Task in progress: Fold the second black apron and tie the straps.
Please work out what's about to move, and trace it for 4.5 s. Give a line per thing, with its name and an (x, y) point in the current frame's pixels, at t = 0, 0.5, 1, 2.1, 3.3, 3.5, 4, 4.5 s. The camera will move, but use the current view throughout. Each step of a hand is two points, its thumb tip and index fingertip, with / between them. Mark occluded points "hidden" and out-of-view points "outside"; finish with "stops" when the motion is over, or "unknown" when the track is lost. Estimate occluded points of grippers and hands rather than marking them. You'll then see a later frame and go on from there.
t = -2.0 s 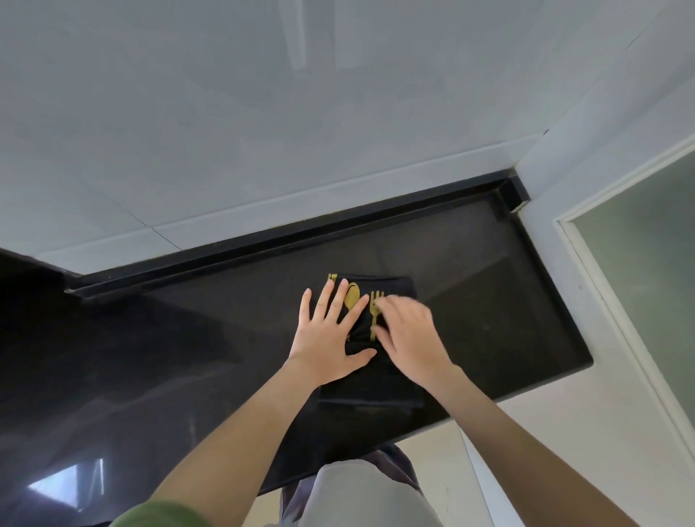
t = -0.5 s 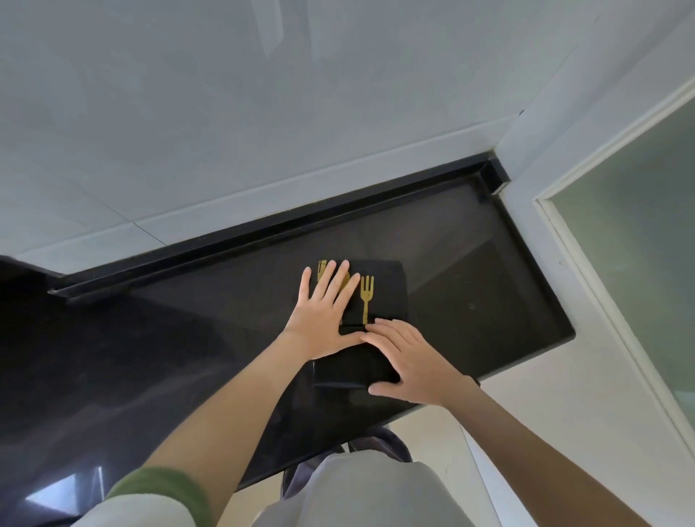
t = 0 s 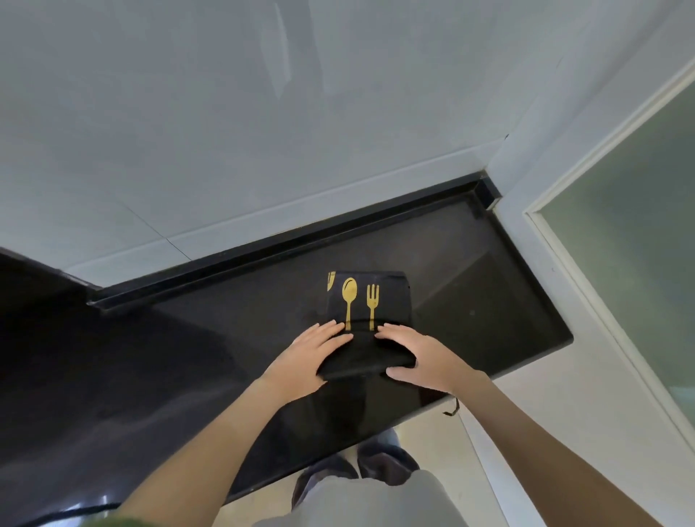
black apron with gold cutlery print: (367, 325) (370, 307) (369, 309) (349, 330) (351, 319) (352, 321) (350, 323) (354, 335)
left hand: (342, 371)/(352, 330) (334, 299)/(328, 303) (339, 296)/(322, 282) (336, 317)/(324, 321) (335, 308)/(327, 304) (324, 307)/(318, 295) (337, 297)/(335, 286) (358, 311)/(343, 326)
right hand: (386, 365)/(374, 332) (394, 303)/(395, 303) (396, 302)/(414, 304) (384, 349)/(355, 309) (357, 318)/(365, 326) (369, 309)/(370, 328) (366, 327)/(370, 305) (371, 310)/(367, 302)

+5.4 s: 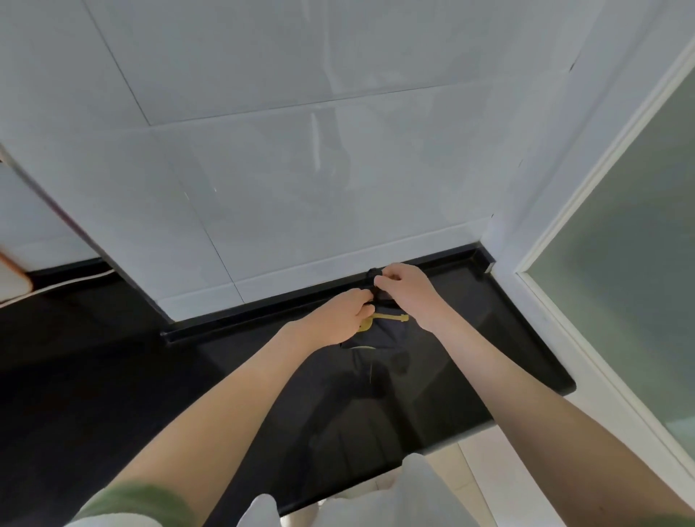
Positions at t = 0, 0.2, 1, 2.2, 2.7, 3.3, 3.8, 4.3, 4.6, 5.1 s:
black apron with gold cutlery print: (376, 324) (368, 313) (373, 258) (332, 262) (300, 334) (303, 394) (296, 394) stops
left hand: (372, 301)/(372, 310) (364, 289)/(359, 303) (351, 241)/(362, 260) (295, 251)/(310, 265) (274, 331)/(263, 329) (316, 375)/(314, 376) (323, 380)/(321, 380) (304, 356)/(316, 367) (314, 372)/(316, 388) (302, 363)/(311, 371)
right hand: (376, 277)/(378, 287) (379, 260)/(376, 269) (388, 287)/(378, 277) (365, 271)/(359, 274) (323, 336)/(319, 351) (325, 371)/(323, 379) (343, 367)/(344, 379) (325, 370)/(335, 384) (312, 347)/(308, 360) (301, 382)/(305, 379)

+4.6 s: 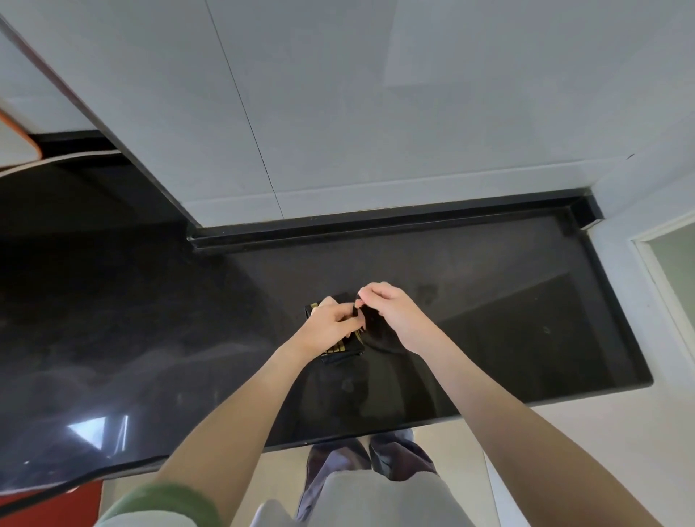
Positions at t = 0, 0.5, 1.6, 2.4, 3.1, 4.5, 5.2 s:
black apron with gold cutlery print: (336, 331) (336, 333) (340, 330) (343, 331) (344, 329) (348, 335) (350, 336)
left hand: (357, 315)/(358, 333) (345, 302)/(356, 315) (340, 289)/(363, 298) (343, 292)/(365, 292) (338, 298)/(341, 320) (350, 310)/(356, 297) (351, 304)/(356, 315)
right hand: (361, 289)/(356, 304) (343, 325)/(347, 321) (349, 316)/(363, 324) (356, 302)/(354, 325) (403, 298)/(400, 309) (352, 304)/(349, 306) (378, 326)/(370, 318)

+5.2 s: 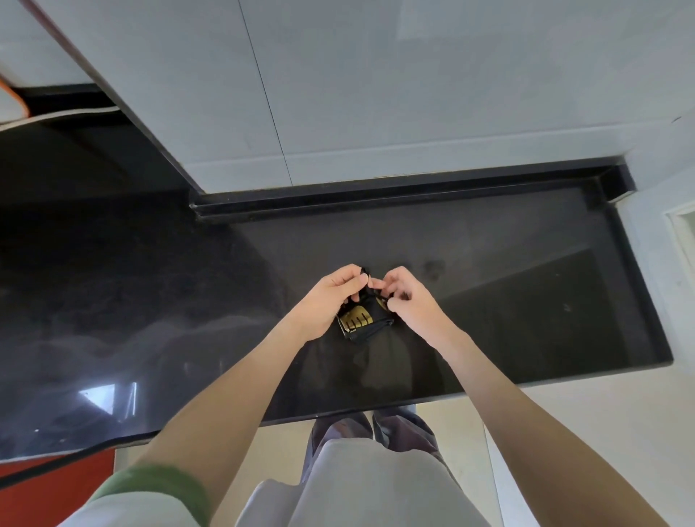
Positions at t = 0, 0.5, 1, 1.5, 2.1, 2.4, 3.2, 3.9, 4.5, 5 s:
black apron with gold cutlery print: (363, 311) (363, 313) (365, 314) (366, 312) (365, 313) (365, 314) (369, 319) (375, 320) (372, 316) (369, 318)
left hand: (364, 277)/(370, 289) (365, 276)/(365, 296) (365, 274)/(374, 292) (374, 296)/(382, 291) (360, 276)/(369, 289) (362, 280)/(376, 289) (373, 296)/(374, 288) (373, 315)/(376, 300) (376, 285)/(361, 280) (374, 280)/(369, 283)
right hand: (392, 301)/(383, 292) (394, 295)/(392, 302) (387, 286)/(381, 296) (374, 291)/(364, 285) (374, 288)/(378, 280) (372, 295)/(369, 294) (386, 296)/(377, 300) (383, 286)/(381, 301) (389, 285)/(377, 292) (388, 286)/(376, 289)

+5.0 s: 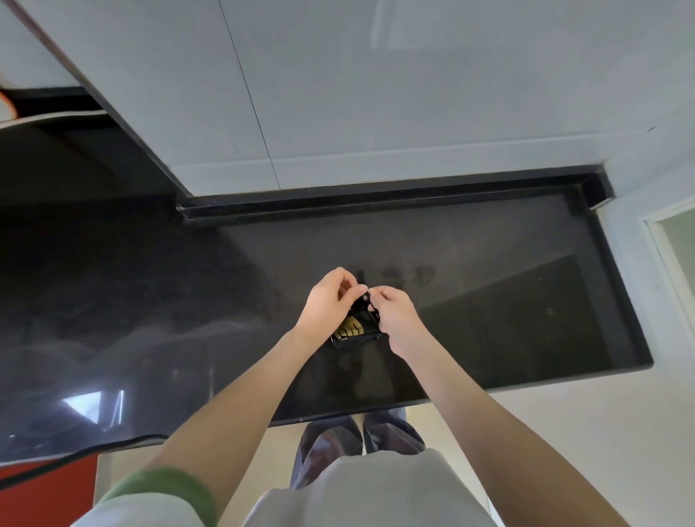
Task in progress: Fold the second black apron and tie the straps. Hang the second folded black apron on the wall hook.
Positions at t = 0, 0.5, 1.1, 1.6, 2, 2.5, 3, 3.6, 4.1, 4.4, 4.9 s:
black apron with gold cutlery print: (355, 321) (355, 322) (355, 314) (384, 229) (437, 119) hidden hidden hidden hidden hidden hidden
left hand: (360, 282)/(355, 286) (357, 293)/(357, 284) (343, 294)/(340, 296) (389, 219)/(384, 200) (426, 120)/(457, 91) unknown
right hand: (374, 289)/(363, 292) (374, 291)/(363, 296) (383, 284)/(373, 290) (404, 210)/(401, 209) (475, 119)/(470, 127) unknown

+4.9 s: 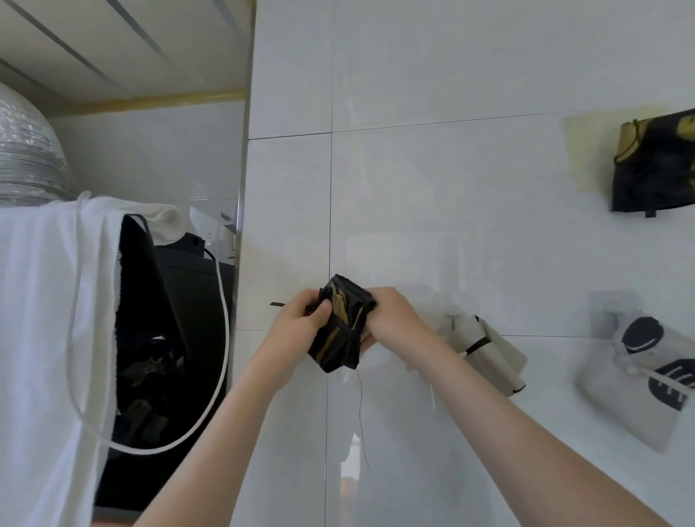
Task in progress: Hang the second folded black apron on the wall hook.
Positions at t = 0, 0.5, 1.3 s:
black apron with gold cutlery print: (341, 323) (315, 337) (314, 324)
left hand: (327, 302)/(337, 303) (296, 321)/(306, 321) (295, 317)/(307, 306)
right hand: (360, 312)/(345, 325) (339, 326)/(327, 335) (340, 307)/(314, 302)

